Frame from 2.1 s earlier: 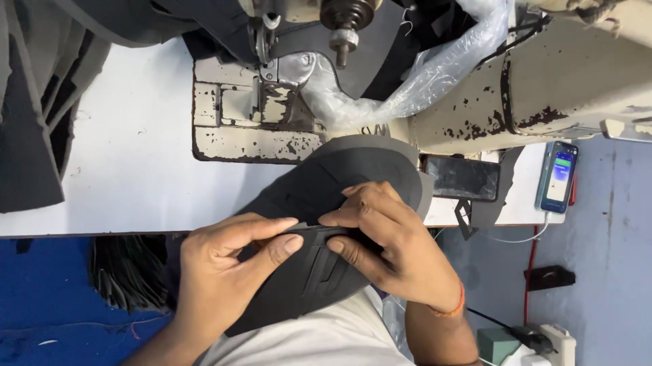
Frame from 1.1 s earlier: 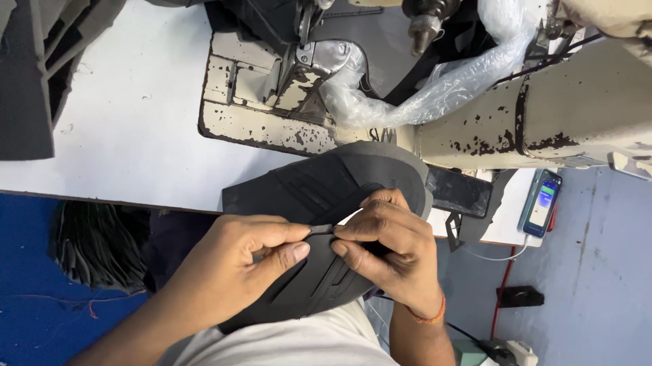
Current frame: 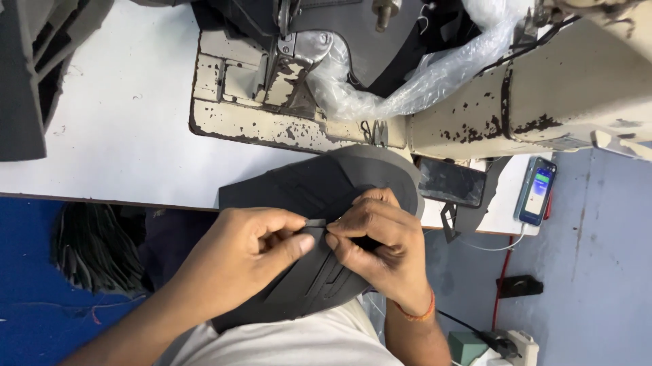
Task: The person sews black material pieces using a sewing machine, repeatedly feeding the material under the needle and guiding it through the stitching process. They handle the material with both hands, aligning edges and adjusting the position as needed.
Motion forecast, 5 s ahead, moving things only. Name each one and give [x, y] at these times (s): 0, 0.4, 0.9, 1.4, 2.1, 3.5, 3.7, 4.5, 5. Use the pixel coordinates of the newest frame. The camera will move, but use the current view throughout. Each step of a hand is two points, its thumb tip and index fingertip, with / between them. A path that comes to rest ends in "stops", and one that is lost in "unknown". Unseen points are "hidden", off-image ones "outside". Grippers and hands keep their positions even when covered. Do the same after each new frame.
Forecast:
black shoe upper with grey edge: [324, 224] [326, 165] [278, 83] [282, 72] [271, 71] [300, 96] [298, 80] [280, 69] [271, 55]
cream sewing machine reverse lever: [621, 144] [621, 144] [621, 144] [621, 144] outside [650, 168] stops
left hand: [308, 242]/[308, 235] [300, 172]/[287, 174] [281, 81]/[277, 90] [279, 81]/[277, 74] [281, 66]/[282, 63] [279, 62]/[271, 59] [276, 55]/[271, 49] [266, 69]/[260, 61] [277, 48]/[282, 19]
right hand: [330, 241]/[337, 234] [322, 184]/[333, 153] [311, 110]/[309, 68] [314, 106]/[310, 60] [559, 151]/[611, 160] [284, 127]/[307, 90] [276, 119]/[307, 88] [292, 118]/[303, 75] [300, 84]/[314, 44]

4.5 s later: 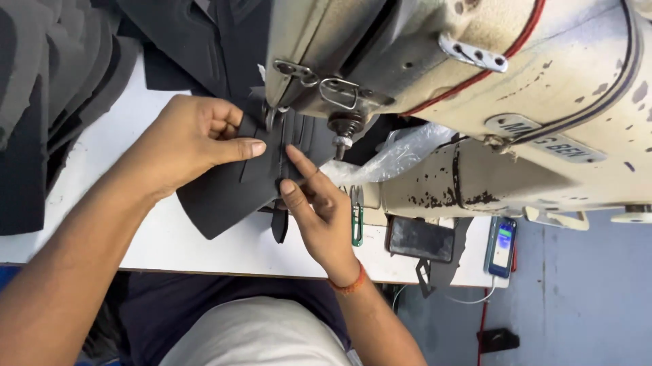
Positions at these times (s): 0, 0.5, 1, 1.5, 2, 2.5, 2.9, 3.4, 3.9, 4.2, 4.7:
black shoe upper with grey edge: [273, 147] [266, 136] [262, 117] [268, 114] [255, 90] [254, 88] [251, 80] [238, 152] [242, 184] [233, 188] [235, 185]
left hand: [262, 149]/[257, 141] [271, 131]/[274, 110] [277, 120]/[278, 99] [274, 135]/[260, 124] [266, 113]/[246, 106] [270, 111]/[251, 100] [267, 110]/[243, 95] [261, 117]/[232, 120] [268, 144]/[265, 144] [266, 138]/[263, 140] [265, 146]/[258, 134]
right hand: [282, 184]/[291, 150] [288, 157]/[299, 127] [293, 144]/[304, 123] [285, 192]/[305, 150] [290, 159]/[302, 125] [293, 154]/[303, 123] [295, 155]/[304, 126] [319, 147]/[323, 129] [290, 166]/[292, 138] [287, 160]/[293, 130] [286, 184]/[296, 143]

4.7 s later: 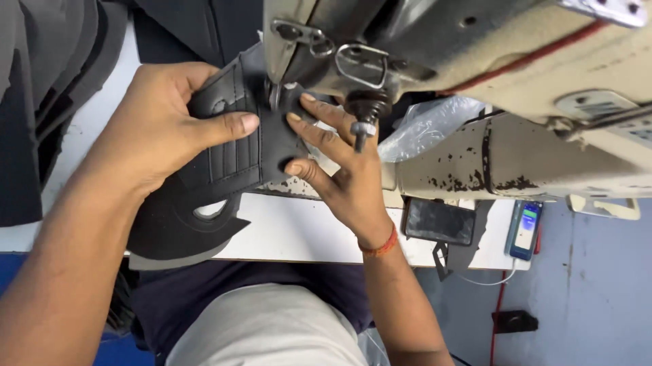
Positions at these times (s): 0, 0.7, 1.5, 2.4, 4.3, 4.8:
black shoe upper with grey edge: [219, 168] [209, 131] [132, 104] outside [187, 25] [187, 25]
left hand: [253, 117]/[245, 102] [261, 72]/[254, 45] [266, 115]/[271, 127] [266, 68]/[268, 75] [167, 127]/[157, 112] outside
right hand: [282, 164]/[292, 113] [283, 148]/[293, 115] [274, 149]/[311, 109] [322, 155]/[294, 103] unknown

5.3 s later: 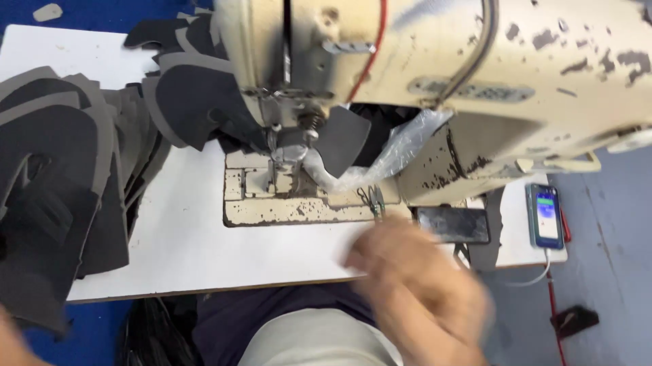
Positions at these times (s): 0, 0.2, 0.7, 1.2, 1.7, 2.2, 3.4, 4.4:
black shoe upper with grey edge: [173, 182] [247, 198] [260, 235] [269, 258] [277, 247] [278, 247] [286, 268] [283, 267]
small black fabric tab: hidden hidden hidden hidden [400, 147] hidden [294, 284] [291, 280]
right hand: [366, 314]/[342, 318] [253, 267]/[253, 239] [345, 225]/[335, 213] [362, 169]/[356, 158] [386, 168]/[398, 172] [274, 310]/[273, 292] [309, 293]/[308, 281] [299, 293]/[304, 280]

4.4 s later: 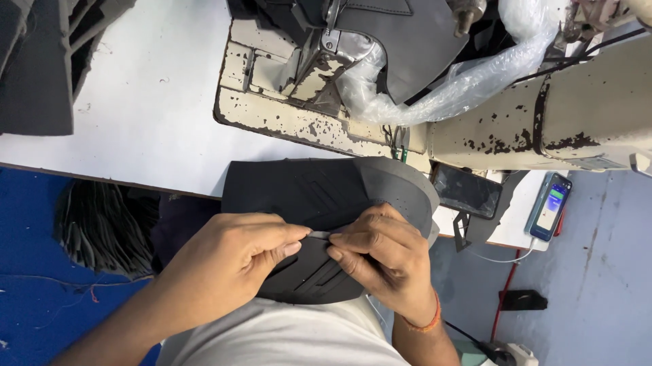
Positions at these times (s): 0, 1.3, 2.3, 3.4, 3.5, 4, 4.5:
black shoe upper with grey edge: [324, 224] [327, 233] [305, 53] [311, 80] [308, 77] [308, 92] [310, 71]
small black fabric tab: [319, 235] [323, 233] [315, 46] [312, 49] [310, 43] [304, 21] [300, 9]
cream sewing machine reverse lever: [642, 163] [642, 163] [642, 163] [627, 189] outside outside outside
left hand: [293, 248]/[306, 233] [316, 252]/[319, 240] [322, 62]/[323, 60] [320, 69]/[319, 60] [317, 68]/[311, 62] [315, 47]/[310, 38] [304, 42]/[299, 40]
right hand: [327, 253]/[339, 242] [334, 255]/[342, 246] [349, 92]/[350, 52] [550, 162]/[608, 179] [580, 155]/[636, 170] outside [451, 47]/[457, 50]

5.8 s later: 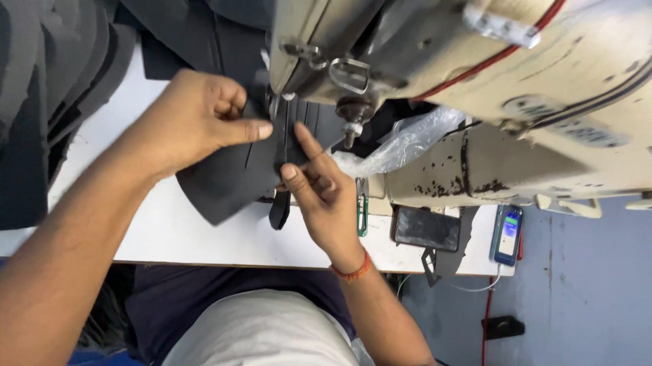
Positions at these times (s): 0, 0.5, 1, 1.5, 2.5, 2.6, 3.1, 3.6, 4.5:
black shoe upper with grey edge: [265, 142] [253, 131] [250, 119] [258, 116] [255, 75] [251, 76] [176, 176] [242, 175] [234, 168]
left hand: [266, 129]/[253, 129] [266, 123]/[269, 103] [266, 124]/[268, 103] [259, 128]/[251, 113] [267, 96]/[251, 86] [263, 98]/[250, 83] [255, 205]/[268, 223] [246, 129]/[235, 127] [250, 120]/[238, 107]
right hand: [286, 168]/[298, 132] [286, 147]/[299, 121] [294, 151]/[308, 131] [270, 185]/[295, 143] [285, 147]/[298, 114] [286, 149]/[295, 117] [305, 153]/[315, 135] [289, 156]/[290, 129] [287, 174]/[290, 139]

